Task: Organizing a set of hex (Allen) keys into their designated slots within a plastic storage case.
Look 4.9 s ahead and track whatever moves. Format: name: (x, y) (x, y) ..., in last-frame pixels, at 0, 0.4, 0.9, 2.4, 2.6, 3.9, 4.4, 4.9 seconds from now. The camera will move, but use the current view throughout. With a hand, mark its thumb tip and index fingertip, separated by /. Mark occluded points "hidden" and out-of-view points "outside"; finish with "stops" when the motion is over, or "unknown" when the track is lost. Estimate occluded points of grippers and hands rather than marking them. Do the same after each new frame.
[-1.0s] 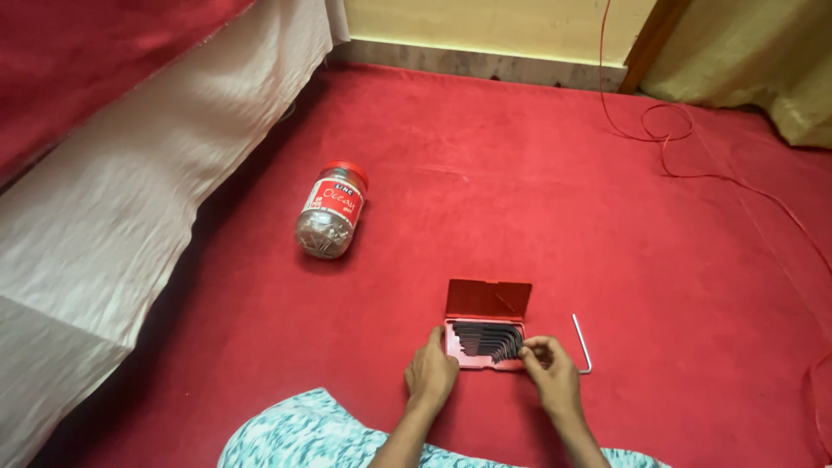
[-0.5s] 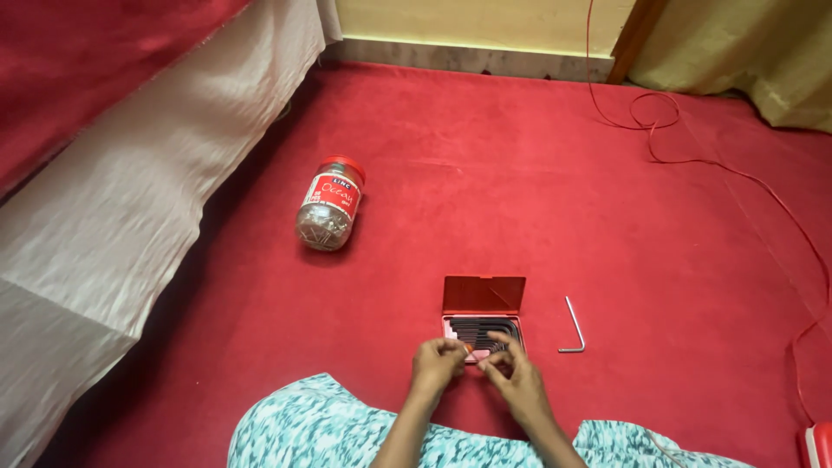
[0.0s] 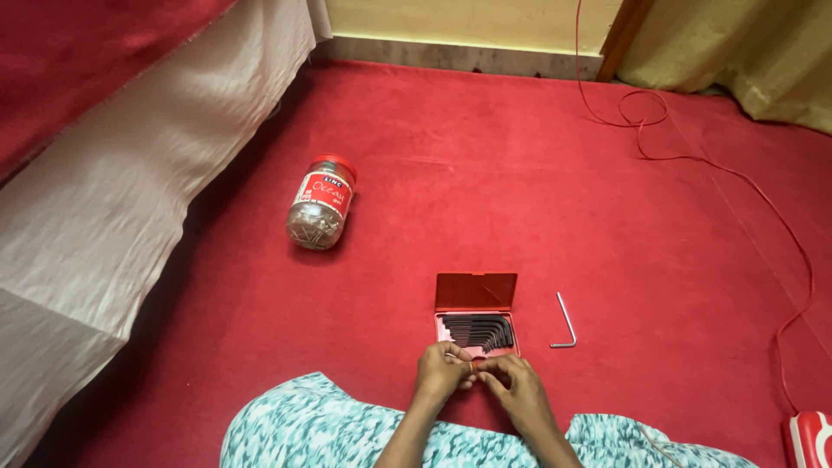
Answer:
silver hex key: (568, 324) (568, 324) (568, 324) (568, 324) (568, 324) (516, 372) (483, 357) (464, 349)
small black hex key: (474, 367) (492, 360) (491, 362) hidden hidden hidden hidden hidden
left hand: (469, 363)/(466, 360) (480, 362)/(477, 357) (481, 369)/(481, 366) (459, 342)/(462, 335) (456, 340)/(458, 334) (510, 369)/(517, 366) (465, 344)/(468, 335) (439, 340)/(431, 337)
right hand: (484, 375)/(481, 365) (508, 357)/(514, 343) (504, 357)/(501, 351) (509, 349)/(519, 342) (528, 344)/(531, 337) (525, 357)/(522, 357) (508, 366)/(507, 356) (497, 354)/(492, 342)

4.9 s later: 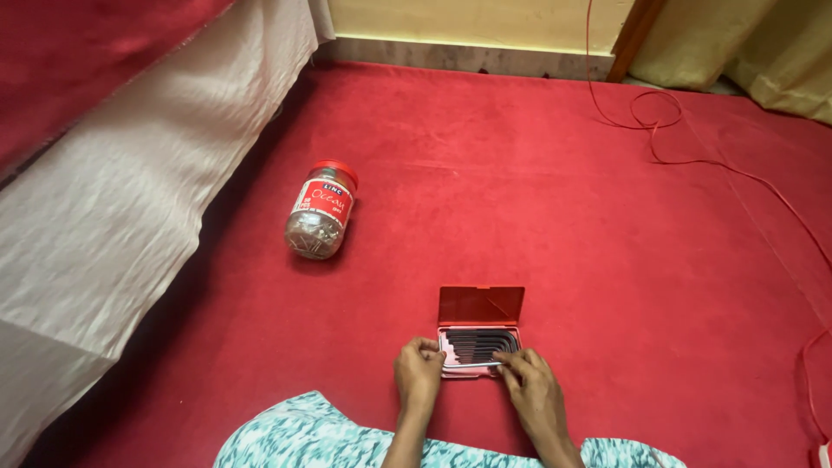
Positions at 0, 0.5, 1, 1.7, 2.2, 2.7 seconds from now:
left hand: (442, 353)/(434, 349) (435, 353)/(430, 346) (442, 352)/(433, 342) (437, 357)/(432, 336) (432, 355)/(434, 332) (427, 325)/(429, 326)
right hand: (503, 370)/(498, 357) (502, 368)/(500, 357) (522, 354)/(530, 338) (501, 362)/(507, 361) (513, 330)/(531, 310) (519, 328)/(506, 332)

